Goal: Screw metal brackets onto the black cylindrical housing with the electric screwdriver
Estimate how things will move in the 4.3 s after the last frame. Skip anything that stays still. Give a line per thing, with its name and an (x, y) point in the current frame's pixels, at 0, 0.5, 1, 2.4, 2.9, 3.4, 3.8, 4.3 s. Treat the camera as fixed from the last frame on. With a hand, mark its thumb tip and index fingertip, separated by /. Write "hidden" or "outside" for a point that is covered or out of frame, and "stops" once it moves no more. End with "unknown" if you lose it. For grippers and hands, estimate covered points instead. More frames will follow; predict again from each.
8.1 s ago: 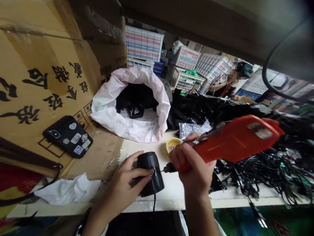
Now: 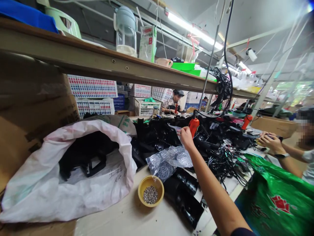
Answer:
clear plastic sheet of honeycomb discs: (178, 146) (189, 140) (178, 159) (171, 159) (166, 166) outside outside outside
right hand: (178, 127)/(178, 127) (190, 122)/(187, 124) (171, 144)/(173, 146) (188, 157)/(190, 159) (187, 164)/(189, 169) (161, 206)/(162, 208) (158, 218)/(160, 213) (165, 230)/(164, 212)

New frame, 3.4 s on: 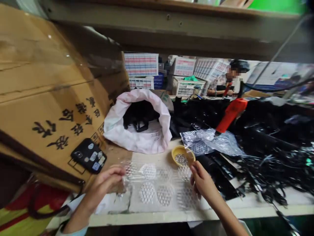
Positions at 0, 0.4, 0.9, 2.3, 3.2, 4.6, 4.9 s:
clear plastic sheet of honeycomb discs: (158, 186) (150, 189) (150, 189) (150, 192) (162, 183) (167, 178) (167, 178)
left hand: (123, 174)/(125, 176) (122, 187)/(125, 182) (119, 189)/(122, 193) (114, 187)/(116, 190) unknown
right hand: (190, 166)/(189, 169) (185, 173)/(186, 172) (190, 182)/(190, 173) (191, 185)/(191, 182) (196, 186)/(192, 177) (204, 195)/(202, 200) (198, 192)/(201, 197)

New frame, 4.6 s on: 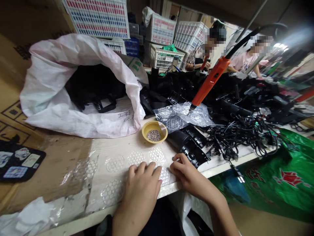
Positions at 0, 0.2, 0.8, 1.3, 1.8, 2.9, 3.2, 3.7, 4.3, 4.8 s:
orange electric screwdriver: (210, 82) (210, 82) (210, 82) (208, 81) (255, 92) (226, 94) (215, 89) stops
clear plastic sheet of honeycomb discs: (183, 115) (183, 115) (183, 115) (183, 115) (184, 112) (189, 76) hidden hidden hidden hidden
left hand: (158, 178)/(163, 170) (158, 178)/(163, 170) (151, 174)/(158, 157) (143, 136)/(147, 137) (163, 107)/(160, 109) (168, 27)/(195, 31) unknown
right hand: (176, 171)/(174, 177) (170, 170)/(173, 174) (175, 128)/(170, 121) (194, 93)/(202, 92) (232, 104)/(233, 103) (215, 107)/(221, 104) (199, 107)/(175, 112) (182, 96)/(169, 112) unknown

